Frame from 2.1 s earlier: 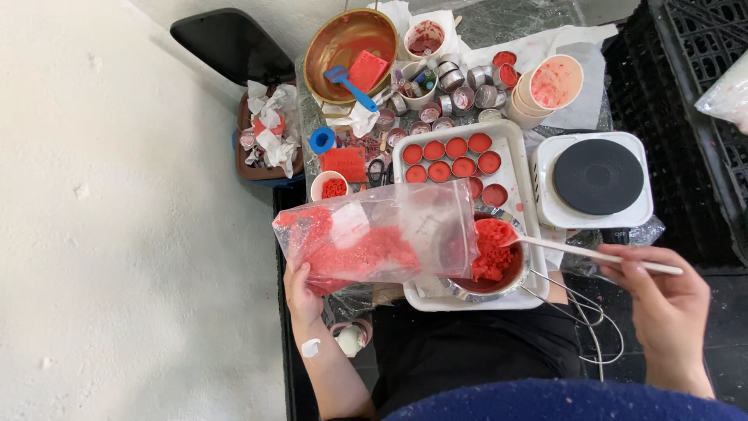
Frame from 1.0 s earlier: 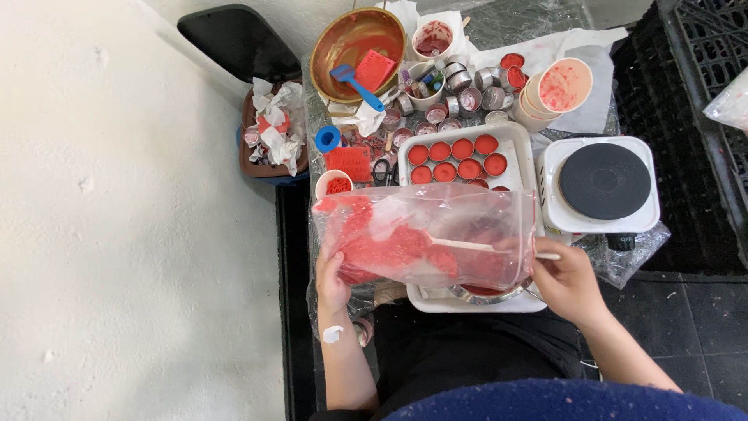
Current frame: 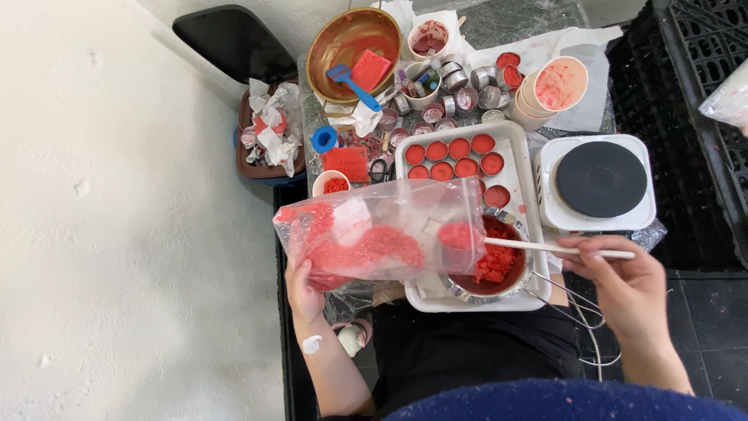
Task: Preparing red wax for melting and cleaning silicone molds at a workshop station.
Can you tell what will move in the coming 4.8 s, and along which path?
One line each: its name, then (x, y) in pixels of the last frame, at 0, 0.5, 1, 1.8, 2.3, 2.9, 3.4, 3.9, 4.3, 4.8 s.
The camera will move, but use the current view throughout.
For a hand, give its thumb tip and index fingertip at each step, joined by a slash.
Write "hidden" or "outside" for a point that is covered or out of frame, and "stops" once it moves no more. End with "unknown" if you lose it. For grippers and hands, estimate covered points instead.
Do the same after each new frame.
clear zip bag of red wax: (379, 232) (369, 229) (360, 227) (427, 245) (442, 241) (407, 239) (369, 232) (355, 228) (331, 223) (292, 213)
long white plastic spoon: (535, 246) (565, 256) (521, 269) (490, 254) (470, 248) (531, 237) (588, 250) (554, 267) (563, 252) (440, 208)
left hand: (307, 263)/(299, 228) (299, 264)/(293, 231) (292, 267)/(283, 233) (343, 260)/(339, 222) (351, 255)/(356, 225) (324, 258)/(321, 224) (298, 265)/(287, 228) (282, 267)/(279, 238) (267, 273)/(255, 242) (249, 283)/(230, 255)
right hand: (590, 251)/(582, 247) (610, 275)/(597, 274) (554, 300)/(543, 292) (541, 268)/(537, 259) (513, 251)/(504, 246) (581, 233)/(575, 228) (645, 251)/(637, 250) (590, 285)/(578, 278) (598, 264)/(596, 259) (471, 219)/(468, 207)

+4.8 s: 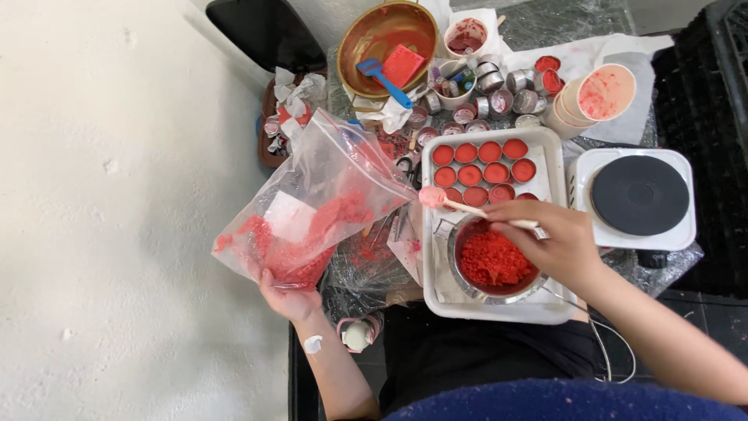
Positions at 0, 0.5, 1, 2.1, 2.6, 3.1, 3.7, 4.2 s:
clear zip bag of red wax: (313, 205) (329, 198) (364, 189) (456, 130) (630, 5) (614, 46) (573, 46) (573, 46)
long white plastic spoon: (477, 210) (412, 239) (386, 243) stops
steel melting pot with wire handle: (497, 257) (497, 257) (497, 257) (497, 257) (497, 257) (497, 257) (497, 257) (471, 275)
left hand: (267, 273)/(248, 244) (277, 264)/(266, 236) (313, 250)/(291, 220) (369, 180)/(374, 156) (532, 3)/outside (539, 29)/(541, 4) (483, 153)/(480, 147) (458, 281)/(456, 241)
right hand: (499, 222)/(497, 210) (435, 252)/(428, 238) (460, 187)/(451, 181) (565, 142)/(555, 96) (716, 30)/(739, 13) (647, 91)/(669, 98) (597, 140)/(616, 139) (509, 265)/(504, 235)

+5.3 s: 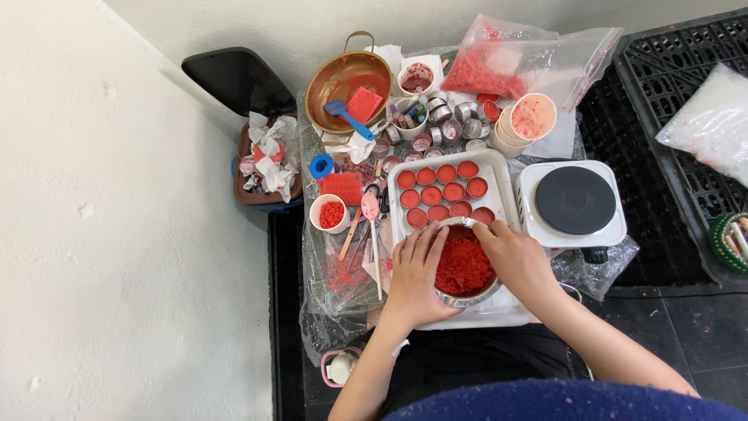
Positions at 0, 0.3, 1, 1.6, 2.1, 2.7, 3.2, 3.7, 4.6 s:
steel melting pot with wire handle: (463, 262) (462, 261) (461, 261) (523, 224) (587, 192) (599, 195) stops
left hand: (465, 304)/(444, 227) (464, 303)/(446, 227) (451, 280)/(423, 225) (464, 286)/(459, 263) (464, 288)/(458, 283) (464, 288)/(461, 279) stops
right hand: (492, 246)/(480, 225) (492, 246)/(481, 224) (510, 272)/(514, 252) (564, 283)/(573, 249) (613, 254)/(635, 231) (630, 254)/(648, 227) (639, 246)/(670, 231) (590, 257)/(617, 257) (590, 266)/(622, 263)

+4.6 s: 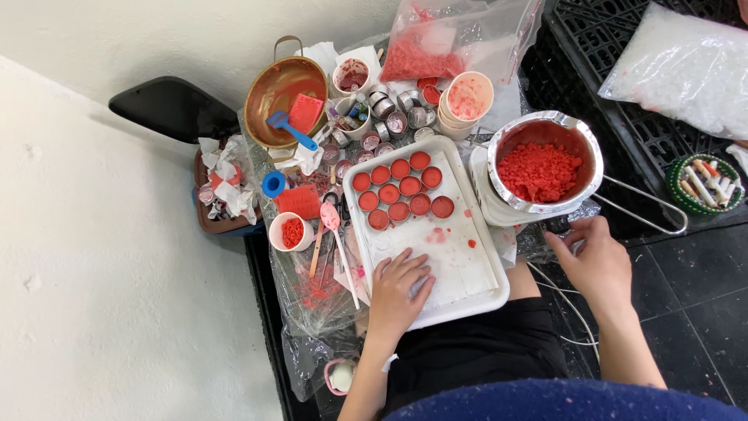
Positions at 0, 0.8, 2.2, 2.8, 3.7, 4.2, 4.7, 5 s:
gold two-handled pan: (286, 102) (286, 102) (289, 124) (285, 125) (424, 285) (436, 287) stops
blue silicone spatula: (292, 131) (292, 131) (289, 146) (289, 134) (458, 273) (475, 265) (469, 264) (467, 262)
pink rectangular silicone mold: (305, 113) (305, 113) (305, 113) (294, 138) (427, 297) (438, 296) (443, 295) (447, 299)
left hand: (431, 280)/(427, 272) (434, 275)/(432, 256) (292, 162)/(274, 158) (253, 149)/(248, 140) (370, 282)/(363, 260) (407, 288)/(389, 265) (443, 321)/(420, 277) (443, 306)/(427, 289)
right hand: (548, 237)/(579, 229) (484, 264)/(493, 258) (308, 162)/(307, 146) (310, 140)/(313, 132) (517, 280)/(509, 268) (527, 278)/(528, 262) (506, 286)/(523, 254) (499, 294)/(510, 289)

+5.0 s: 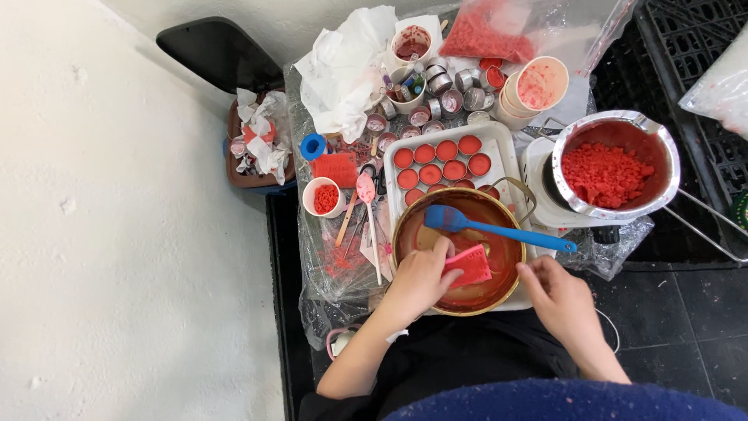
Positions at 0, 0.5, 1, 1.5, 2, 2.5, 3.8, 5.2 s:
pink rectangular silicone mold: (466, 267) (431, 242) (445, 242) (454, 230) (457, 236) (449, 254) (454, 257) (437, 259)
left hand: (461, 273)/(447, 254) (421, 247)/(408, 234) (431, 248)/(434, 233) (434, 257)/(445, 239) (443, 263)/(447, 247) (422, 252)/(428, 243) (438, 256)/(439, 257) (438, 251)/(435, 236)
right hand: (520, 270)/(532, 268) (486, 264)/(486, 247) (472, 264)/(466, 252) (460, 266)/(465, 252) (465, 261)/(466, 252) (590, 209)/(603, 212) (448, 252)/(451, 244) (452, 260)/(449, 253)

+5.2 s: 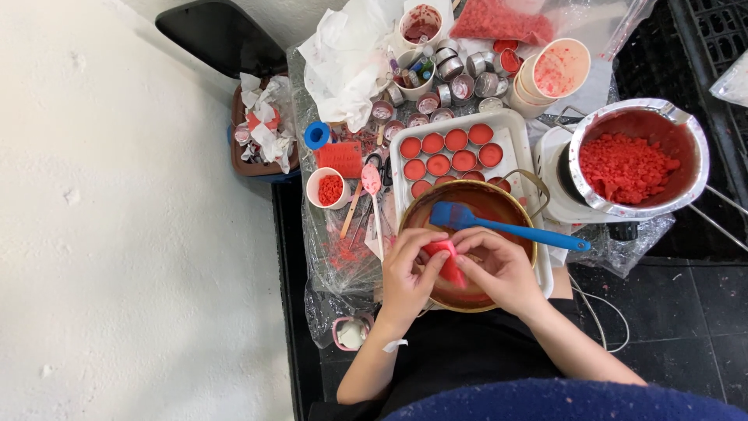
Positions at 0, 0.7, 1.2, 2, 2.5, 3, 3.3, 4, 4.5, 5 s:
pink rectangular silicone mold: (445, 260) (449, 256) (446, 253) (455, 245) (455, 248) (457, 253) (456, 261) (457, 265) (454, 269) (460, 256)
left hand: (446, 251)/(443, 236) (445, 249)/(436, 243) (443, 249)/(436, 243) (444, 265)/(438, 237) (433, 262)/(432, 233) (447, 270)/(438, 233) (449, 255)/(454, 231) (450, 258)/(450, 233) (446, 250)/(449, 231) (452, 258)/(448, 249)
right hand: (461, 260)/(458, 253) (472, 248)/(472, 242) (472, 255)/(472, 244) (485, 257)/(485, 246) (630, 190)/(638, 182) (476, 238)/(476, 220) (465, 242)/(468, 233) (460, 245)/(465, 236) (460, 245)/(463, 235) (464, 240)/(465, 236)

